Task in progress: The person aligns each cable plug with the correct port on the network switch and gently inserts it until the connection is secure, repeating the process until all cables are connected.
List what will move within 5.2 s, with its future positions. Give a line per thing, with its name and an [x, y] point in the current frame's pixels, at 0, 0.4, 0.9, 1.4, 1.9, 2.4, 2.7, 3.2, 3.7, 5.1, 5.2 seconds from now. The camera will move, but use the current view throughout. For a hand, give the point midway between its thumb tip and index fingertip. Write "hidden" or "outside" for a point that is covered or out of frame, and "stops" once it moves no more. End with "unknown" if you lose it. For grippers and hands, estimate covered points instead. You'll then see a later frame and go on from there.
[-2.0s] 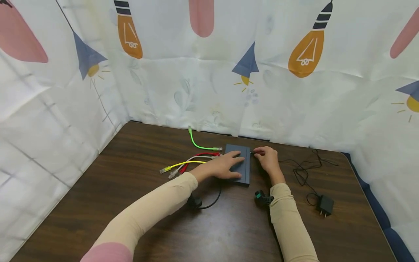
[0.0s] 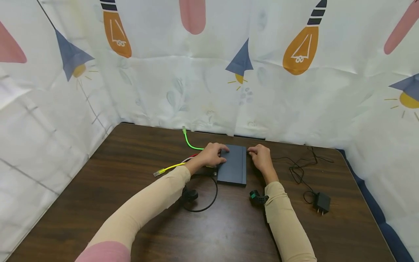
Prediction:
left hand: [222, 157] [221, 157] [216, 153] [211, 158] [208, 164] [206, 169] [206, 172] [205, 173] [206, 174] stops
right hand: [243, 152] [243, 152] [243, 151] [244, 160] [242, 161] [240, 161] [236, 164] [234, 171] stops

